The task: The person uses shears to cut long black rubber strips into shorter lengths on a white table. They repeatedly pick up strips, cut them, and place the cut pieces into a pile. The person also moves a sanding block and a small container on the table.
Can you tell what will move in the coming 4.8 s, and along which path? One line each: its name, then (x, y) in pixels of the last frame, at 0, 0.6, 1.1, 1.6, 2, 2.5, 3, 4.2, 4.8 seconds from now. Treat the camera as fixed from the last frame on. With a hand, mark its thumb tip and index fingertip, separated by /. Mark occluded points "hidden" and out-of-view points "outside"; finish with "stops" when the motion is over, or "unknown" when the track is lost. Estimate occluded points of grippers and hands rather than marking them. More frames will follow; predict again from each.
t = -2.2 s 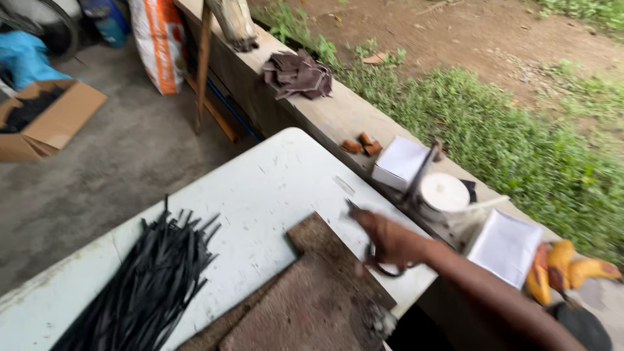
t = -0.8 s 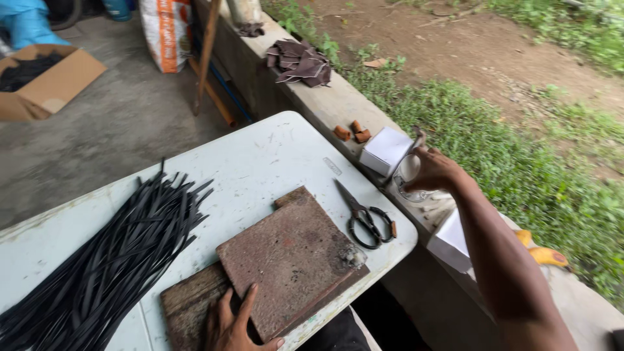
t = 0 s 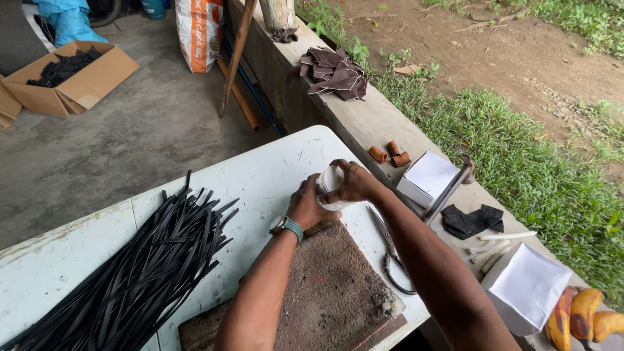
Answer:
small clear plastic container: (330, 198) (295, 205) stops
round white lid: (331, 182) (372, 306) (349, 290) (339, 270) (321, 277) (325, 245) (332, 257) (336, 263) (336, 263)
square reddish-brown slab: (327, 292) (310, 293) (307, 286) (305, 277) (293, 284) (293, 293) stops
left hand: (340, 217)/(318, 174) (253, 336)/(238, 262) (264, 328)/(244, 258) (264, 307)/(241, 257) (261, 300)/(237, 259) outside/(353, 335) outside/(321, 338) outside (249, 320)/(239, 303)
right hand: (323, 204)/(332, 163) (360, 337)/(363, 265) (339, 317)/(340, 263) (345, 315)/(355, 248) (320, 316)/(331, 263) (319, 274)/(324, 237) (333, 261)/(333, 231) (318, 185)/(319, 188) (315, 173)/(312, 177)

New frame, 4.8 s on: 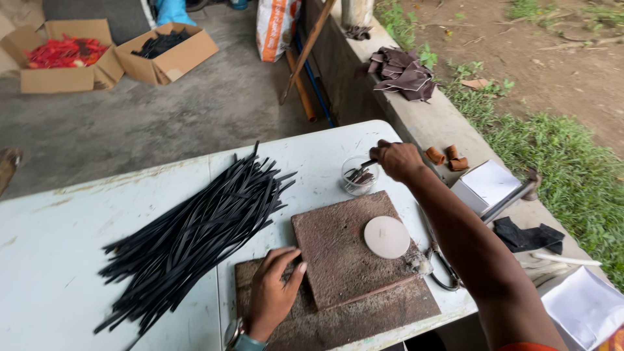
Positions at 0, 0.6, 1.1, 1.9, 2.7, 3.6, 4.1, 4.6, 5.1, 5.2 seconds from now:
thick metal punch with flat head: (368, 164) (302, 211) (268, 254) (211, 307) (221, 304) stops
thin metal punch: hidden hidden hidden hidden hidden hidden (365, 160) (379, 228) (474, 282) (491, 292)
white cardboard box of rivets: (577, 314) (577, 314) (577, 314) (577, 314) (577, 314) (577, 314) (577, 314) (577, 314) (577, 314) (563, 314)
left hand: (306, 264)/(298, 250) (297, 225)/(302, 222) (263, 269)/(271, 266) (219, 319)/(208, 308) (230, 320)/(209, 300) (340, 220)/(324, 182) (361, 187)/(347, 164) (384, 235)/(375, 229) (485, 299)/(493, 289) (515, 312)/(519, 312)
right hand: (378, 153)/(374, 158) (360, 164)/(360, 165) (357, 168)/(353, 171) (364, 173)/(366, 169) (350, 164)/(350, 164) (345, 180)/(350, 181) (362, 156)/(367, 153) (384, 230)/(392, 228) (619, 287)/outside (608, 281)/outside

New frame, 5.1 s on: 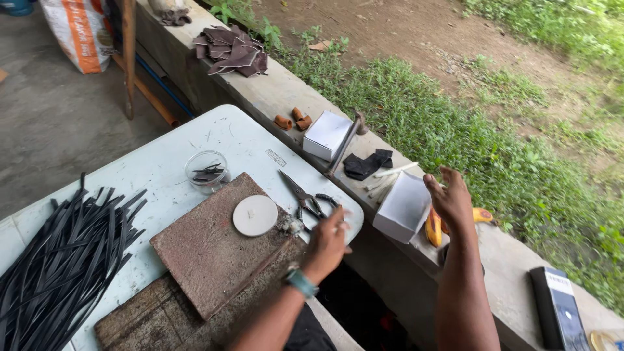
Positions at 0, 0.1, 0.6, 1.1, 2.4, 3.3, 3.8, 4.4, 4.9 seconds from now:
thin metal punch: (334, 217) (351, 219) hidden hidden hidden hidden hidden hidden hidden
white cardboard box of rivets: (402, 212) (402, 212) (404, 213) (383, 209) (167, 217) (149, 223) (151, 216) (155, 216) (152, 210)
white cardboard box lid: (406, 203) (406, 203) (405, 206) (383, 203) (164, 213) (145, 217) (146, 211) (151, 211) (149, 204)
left hand: (344, 226)/(349, 216) (369, 226)/(374, 225) (400, 217)/(398, 220) (368, 219)/(365, 213) (129, 229)/(119, 238) (141, 269)/(115, 232) (145, 232)/(122, 206) (154, 255)/(127, 206) (147, 232)/(126, 209)
right hand: (426, 176)/(445, 167) (423, 175)/(442, 170) (412, 182)/(426, 188) (400, 174)/(412, 173) (203, 217)/(198, 196) (170, 220)/(166, 191) (176, 219)/(161, 180) (174, 220)/(171, 179) (183, 206)/(180, 188)

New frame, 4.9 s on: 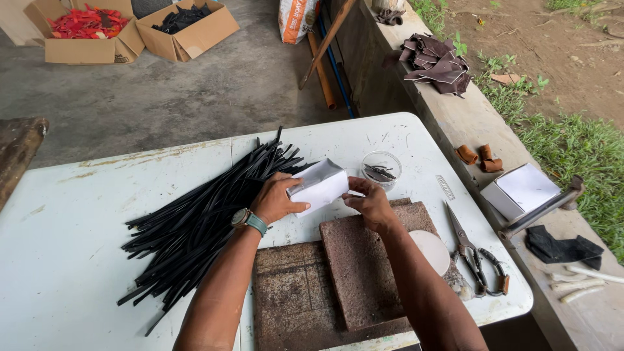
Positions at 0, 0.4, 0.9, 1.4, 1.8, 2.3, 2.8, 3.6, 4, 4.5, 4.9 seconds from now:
white cardboard box of rivets: (319, 191) (316, 186) (323, 194) (317, 202) (305, 204) (320, 206) (318, 207) (318, 207) (314, 220) (310, 212) (313, 202)
white cardboard box lid: (319, 185) (316, 181) (323, 189) (320, 197) (307, 197) (332, 195) (319, 197) (307, 192) (314, 197) (333, 182) (335, 156)
left hand: (309, 209)/(300, 181) (306, 188)/(294, 178) (319, 201)/(304, 178) (344, 182)/(331, 172) (332, 178)/(324, 174) (345, 222)/(336, 162) (304, 233)/(294, 173) (287, 216)/(279, 217) (282, 208)/(281, 206) (298, 184)/(307, 174) (294, 197)/(289, 191)
right hand: (347, 200)/(347, 182) (335, 204)/(332, 188) (343, 188)/(343, 194) (344, 201)/(346, 190) (333, 192)/(332, 185) (354, 195)/(353, 194) (345, 215)/(343, 197) (308, 214)/(316, 192) (320, 206)/(311, 158) (336, 213)/(352, 175) (354, 154)/(361, 148)

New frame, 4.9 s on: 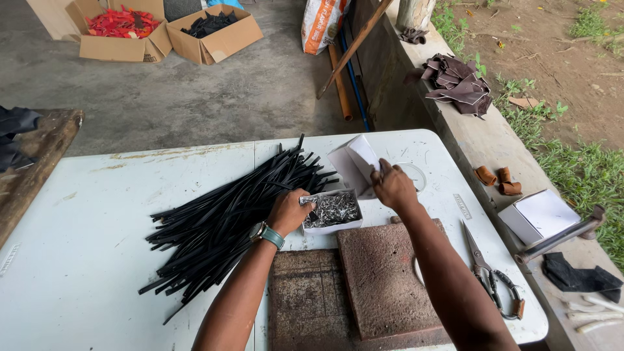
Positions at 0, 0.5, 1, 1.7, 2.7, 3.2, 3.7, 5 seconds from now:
short black strap piece: (312, 215) (316, 214) (336, 214) (347, 262) (345, 256) (364, 147) (350, 156) (350, 156)
small metal ring: hidden hidden hidden hidden (331, 262) (315, 286) (329, 292) (366, 282)
left hand: (313, 205)/(308, 198) (307, 215)/(312, 207) (326, 224)/(325, 217) (371, 275)/(366, 252) (348, 265)/(346, 252) (322, 285)/(322, 273) (325, 285)/(336, 277) (271, 192)/(269, 190)
right hand: (375, 165)/(381, 159) (378, 164)/(369, 156) (355, 209)/(352, 192) (370, 255)/(367, 248) (365, 252)/(366, 252) (373, 157)/(387, 136) (333, 298)/(330, 284) (371, 286)/(366, 280)

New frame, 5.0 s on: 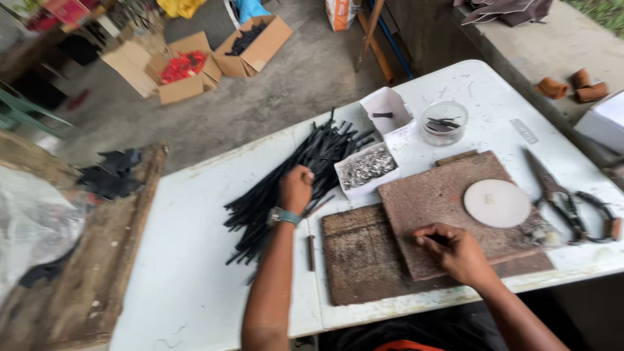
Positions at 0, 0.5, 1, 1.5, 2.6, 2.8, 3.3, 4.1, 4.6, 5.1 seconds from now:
small metal ring: (419, 240) (386, 223) (389, 218) (418, 208) hidden hidden hidden hidden hidden hidden
single black rubber strip: hidden (348, 219) (363, 218) (277, 259) hidden hidden hidden hidden hidden hidden
bundle of black rubber strips: (288, 180) (288, 180) (288, 180) (288, 180) (286, 199) (285, 201) (285, 201) (290, 195) (283, 194) (285, 186)
left hand: (311, 174)/(309, 172) (346, 228)/(349, 223) (345, 229)/(350, 219) (316, 200)/(315, 197) (317, 216)/(308, 205) (353, 205)/(338, 191) (345, 193)/(337, 185) (289, 264)/(250, 245) (274, 250)/(244, 227) (308, 212)/(300, 197)
right hand: (424, 242)/(419, 238) (391, 241)/(384, 219) (392, 212)/(389, 207) (419, 210)/(417, 205) (431, 181)/(426, 175) (376, 171)/(375, 167) (382, 160)/(376, 163) (332, 193)/(324, 197) (322, 183)/(319, 185) (325, 179)/(321, 183)

